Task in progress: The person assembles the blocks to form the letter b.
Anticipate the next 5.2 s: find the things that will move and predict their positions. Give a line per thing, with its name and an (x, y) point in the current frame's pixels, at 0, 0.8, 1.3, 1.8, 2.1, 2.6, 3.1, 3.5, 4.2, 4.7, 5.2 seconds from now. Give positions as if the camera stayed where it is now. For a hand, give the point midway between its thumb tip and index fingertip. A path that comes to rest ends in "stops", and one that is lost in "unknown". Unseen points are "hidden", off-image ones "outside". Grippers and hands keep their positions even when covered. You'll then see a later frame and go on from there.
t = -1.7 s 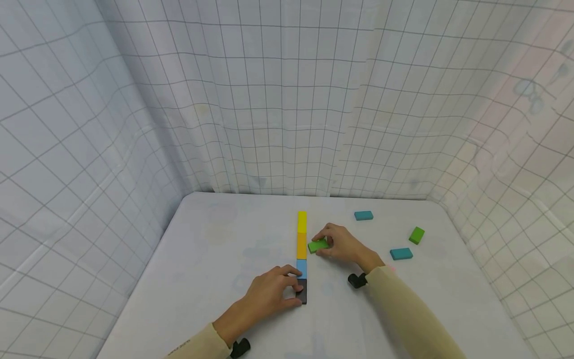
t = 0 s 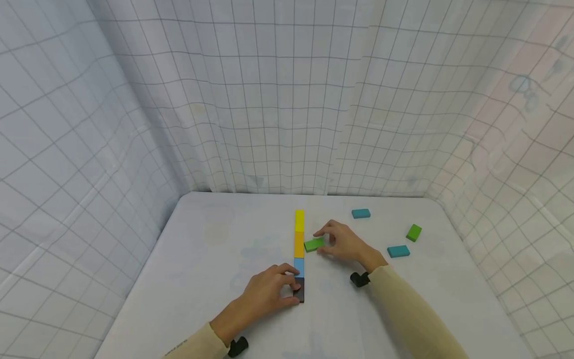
teal block: (361, 213) (361, 213) (361, 213) (361, 213) (361, 213) (361, 216) (361, 219) (361, 221) (362, 225) (359, 228) (355, 231)
right hand: (307, 245) (325, 231) (341, 220) (349, 215) (349, 216) (350, 217) (351, 220) (351, 222) (352, 226) (349, 229) (345, 232)

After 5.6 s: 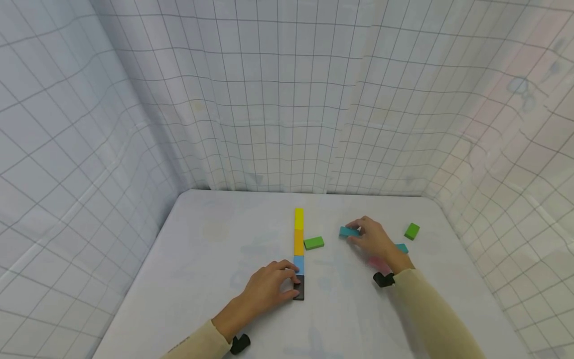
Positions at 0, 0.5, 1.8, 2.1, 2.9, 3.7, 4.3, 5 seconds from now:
teal block: (349, 232) (343, 236) (336, 241) stops
right hand: (338, 233) (333, 237) (326, 243) (325, 244) (324, 244) (324, 244) (329, 247) (349, 252)

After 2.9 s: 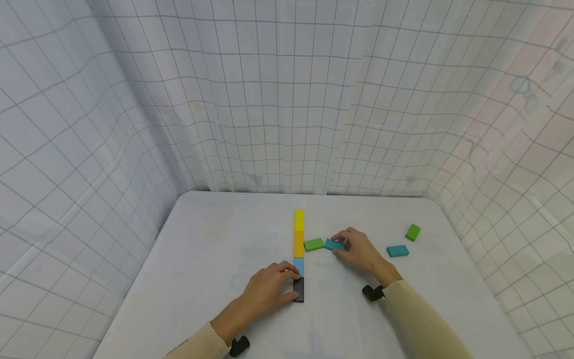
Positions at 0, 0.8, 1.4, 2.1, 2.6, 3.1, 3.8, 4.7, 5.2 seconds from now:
right hand: (324, 246) (324, 246) (329, 249) (350, 254) (364, 261) (366, 265) (366, 264) (363, 269) (360, 269)

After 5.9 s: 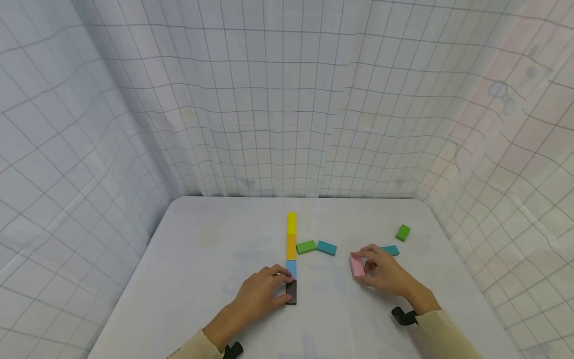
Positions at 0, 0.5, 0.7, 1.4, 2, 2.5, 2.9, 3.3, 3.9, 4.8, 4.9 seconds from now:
pink block: (357, 266) (351, 266) (348, 266) (343, 265) stops
right hand: (346, 267) (339, 266) (336, 266) (330, 266) (329, 266) (329, 265) (329, 265) (332, 265) (350, 256) (372, 252) (373, 253)

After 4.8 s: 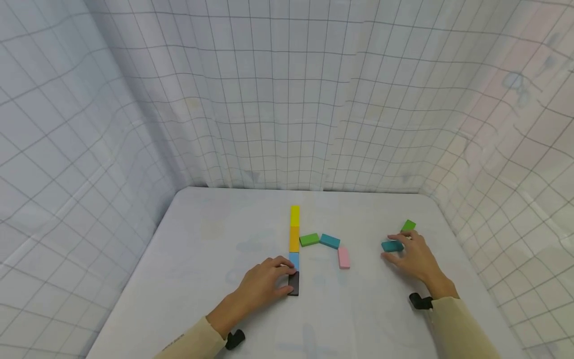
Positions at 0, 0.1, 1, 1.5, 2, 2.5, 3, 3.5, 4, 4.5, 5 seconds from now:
teal block: (392, 245) (392, 245) (391, 247) (388, 247) (385, 247) (380, 247) (371, 245) (360, 248) (350, 252) (339, 258) (326, 268)
right hand: (376, 247) (377, 248) (378, 249) (376, 249) (376, 250) (372, 249) (362, 247) (352, 250) (341, 256) (330, 262) (319, 270)

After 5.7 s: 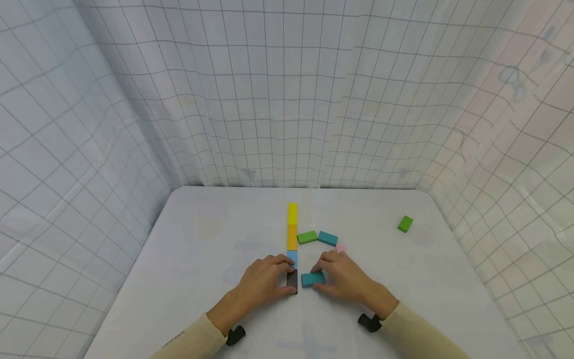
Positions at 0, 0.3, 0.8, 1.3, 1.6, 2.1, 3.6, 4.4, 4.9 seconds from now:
right hand: (304, 281) (301, 284) (299, 284) (299, 285) (301, 282) (313, 271) (366, 232) (384, 226) (389, 230)

